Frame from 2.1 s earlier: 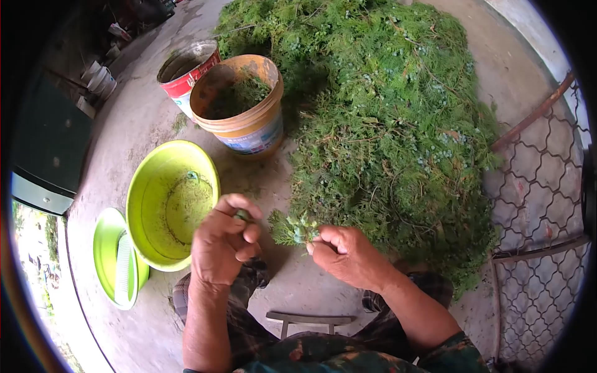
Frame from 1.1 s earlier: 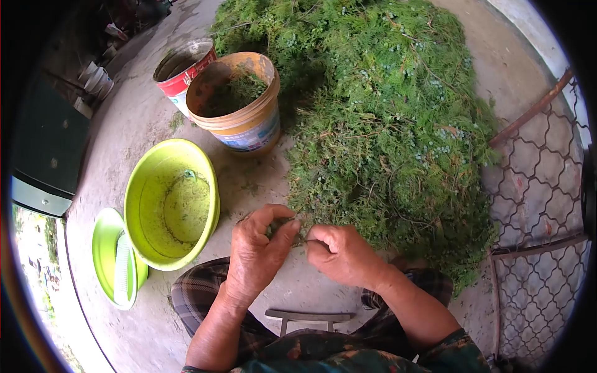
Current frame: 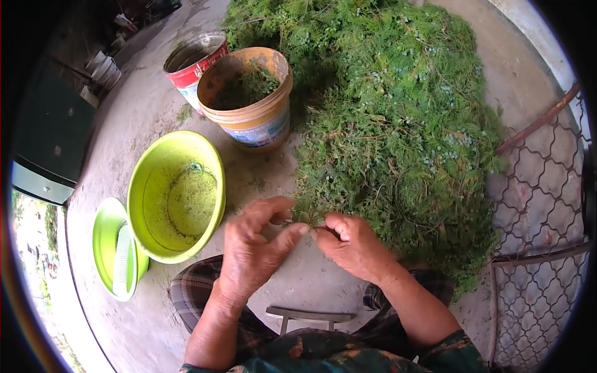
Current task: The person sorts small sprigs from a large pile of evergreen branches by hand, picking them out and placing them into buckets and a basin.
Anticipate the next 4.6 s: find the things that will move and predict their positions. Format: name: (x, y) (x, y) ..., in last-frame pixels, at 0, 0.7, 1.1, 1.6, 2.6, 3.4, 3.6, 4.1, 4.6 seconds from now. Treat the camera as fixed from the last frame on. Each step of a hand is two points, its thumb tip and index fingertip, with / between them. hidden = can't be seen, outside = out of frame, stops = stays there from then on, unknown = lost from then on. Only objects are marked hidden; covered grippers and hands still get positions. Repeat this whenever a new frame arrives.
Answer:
small evergreen sprig: (307, 216) (316, 216) (312, 212) (318, 234) (320, 201) (324, 210) (321, 214) (326, 213) (343, 185)
left hand: (300, 231)/(292, 212) (303, 223)/(301, 214) (267, 213)/(270, 201) (317, 239)/(312, 224) (258, 201)/(262, 197) (310, 225)/(308, 224) (310, 227)/(306, 216) (293, 213)/(291, 202) (253, 197)/(268, 188)
right hand: (318, 233)/(327, 241) (321, 228)/(322, 238) (327, 235)/(338, 245) (328, 245)/(330, 245) (336, 225)/(340, 238) (339, 227)/(346, 239) (336, 230)/(341, 237) (337, 229)/(344, 239) (359, 208)/(358, 221)

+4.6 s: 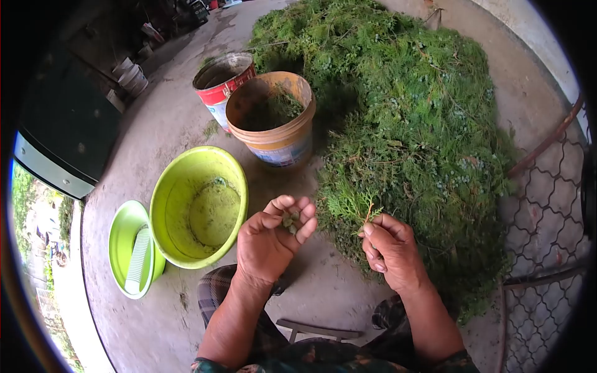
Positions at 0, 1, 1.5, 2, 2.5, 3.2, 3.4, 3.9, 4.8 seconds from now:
small evergreen sprig: (354, 205) (311, 215) hidden hidden hidden hidden hidden hidden hidden
evergreen branch with woody stem: hidden hidden hidden hidden hidden (361, 205) (378, 193) (376, 194) (382, 241)
left hand: (276, 211)/(290, 204) (318, 229)/(320, 222) (134, 288)/(138, 287) (288, 283)/(293, 280) (297, 305)/(298, 300) (298, 290)/(299, 286) (302, 294)/(306, 288) (356, 195)/(342, 169) (375, 219)/(374, 203)
right hand: (367, 226)/(366, 237) (333, 229)/(329, 237) (333, 247)/(332, 247) (317, 276)/(317, 275) (312, 243)/(313, 244) (362, 209)/(365, 211) (387, 189)/(391, 189) (396, 171)/(395, 177) (371, 212)/(364, 223)

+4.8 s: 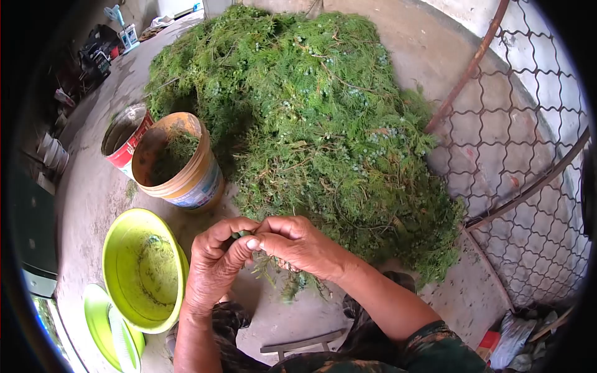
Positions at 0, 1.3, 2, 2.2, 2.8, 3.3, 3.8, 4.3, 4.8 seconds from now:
evergreen branch with woody stem: (280, 261) (276, 250) (280, 244) (274, 243) (265, 242) (272, 225) (286, 222) (284, 227) (267, 241)
left hand: (260, 245)/(258, 228) (264, 246)/(264, 242) (159, 254)/(156, 241) (255, 264)/(240, 242) (269, 275)/(267, 284) (255, 260)/(254, 253) (259, 261)/(258, 262) (207, 255)/(206, 247) (275, 253)/(267, 252)
right hand: (257, 238)/(258, 249) (266, 214)/(266, 224) (273, 207)/(273, 216) (264, 216)/(265, 223) (264, 215)/(268, 212) (274, 195)/(278, 198) (281, 185)/(285, 190) (274, 195)/(277, 204) (260, 213)/(260, 220)

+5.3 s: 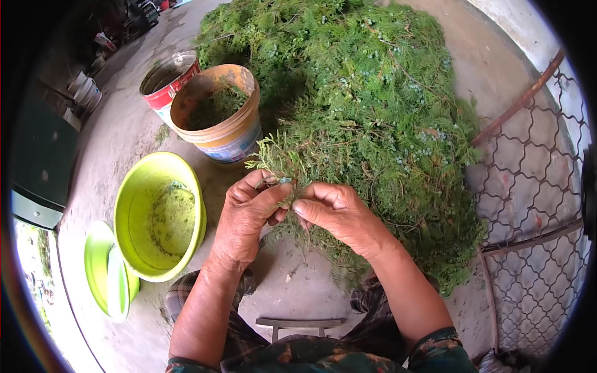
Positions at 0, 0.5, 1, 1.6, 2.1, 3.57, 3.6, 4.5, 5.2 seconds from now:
evergreen branch with woody stem: (295, 191) (312, 183) (314, 190) (317, 178) (320, 182) (322, 183) (320, 183) (336, 183) (324, 188)
handful of green cypress cones: hidden hidden hidden (255, 183) (245, 204) hidden hidden (259, 205) hidden
left hand: (286, 185)/(288, 184) (237, 183)/(242, 174) (307, 215)/(303, 201) (245, 177)/(251, 171) (221, 180)/(246, 172) (275, 217)/(269, 206) (280, 218)/(273, 205) (255, 193)/(263, 198) (312, 219)/(308, 221)
right hand: (298, 202)/(301, 217) (320, 185)/(318, 197) (324, 184)/(320, 196) (316, 192)/(313, 199) (317, 185)/(312, 196) (330, 175)/(326, 187) (329, 176)/(325, 188) (352, 168)/(348, 180) (337, 183)/(333, 193)

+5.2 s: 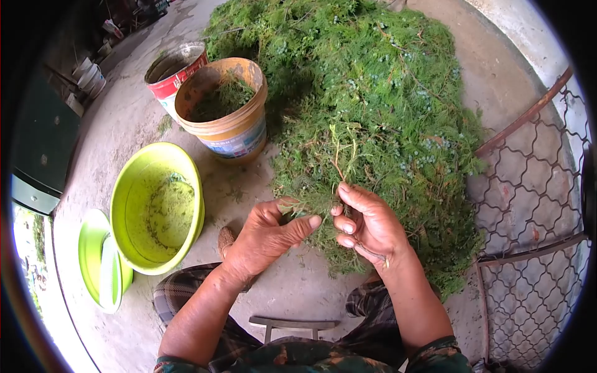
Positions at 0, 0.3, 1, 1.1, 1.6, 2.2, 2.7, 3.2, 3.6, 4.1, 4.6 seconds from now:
evergreen branch with woody stem: (334, 189) (339, 187) (368, 175) (368, 175) (310, 188) (296, 197) (307, 192) (311, 188) (321, 194) (313, 199) (312, 186)
handful of green cypress cones: hidden hidden (265, 222) (237, 214) (238, 214) (268, 224) hidden hidden hidden hidden hidden
left hand: (321, 220)/(316, 222) (316, 229)/(304, 247) (253, 193)/(280, 195) (231, 190)/(254, 191) (234, 198)/(253, 182) (262, 210)/(276, 196) (273, 213)/(276, 206) (282, 211)/(284, 210) (279, 211)/(280, 215) (147, 184)/(144, 172) (259, 239)/(257, 210)
right hand: (347, 185)/(342, 195) (351, 179)/(349, 192) (379, 162)/(378, 171) (379, 162)/(377, 171) (291, 219)/(295, 207) (285, 222)/(284, 218) (292, 216)/(293, 212) (294, 213)/(295, 211) (303, 212)/(303, 219) (300, 217)/(305, 217) (294, 198)/(295, 204)

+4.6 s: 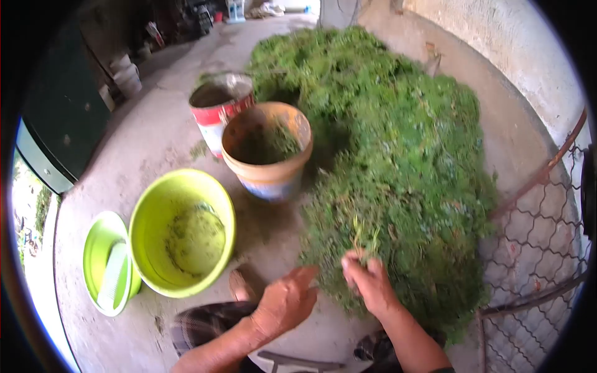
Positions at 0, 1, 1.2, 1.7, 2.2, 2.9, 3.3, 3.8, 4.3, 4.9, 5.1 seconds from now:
evergreen branch with woody stem: (362, 250) (348, 259) (348, 262) (356, 256) (386, 261) (353, 258) (354, 259) (352, 262) (242, 337) outside outside
left hand: (310, 289)/(311, 264) (315, 355)/(316, 351) (313, 357)/(315, 352) (308, 307)/(307, 303) (331, 275)/(330, 262) (324, 269)/(324, 259) (323, 276)/(327, 261) (323, 268)/(323, 259) (338, 309)/(342, 303) (314, 311)/(316, 302) (292, 292)/(295, 292)
right hand: (347, 258)/(345, 263) (379, 234)/(361, 237) (375, 236)/(358, 238) (386, 234)/(373, 234) (425, 232)/(410, 233) (349, 275)/(343, 274) (363, 275)/(353, 278) (362, 274)/(351, 282) (397, 229)/(390, 232) (296, 245)/(294, 232) (347, 270)/(348, 267)

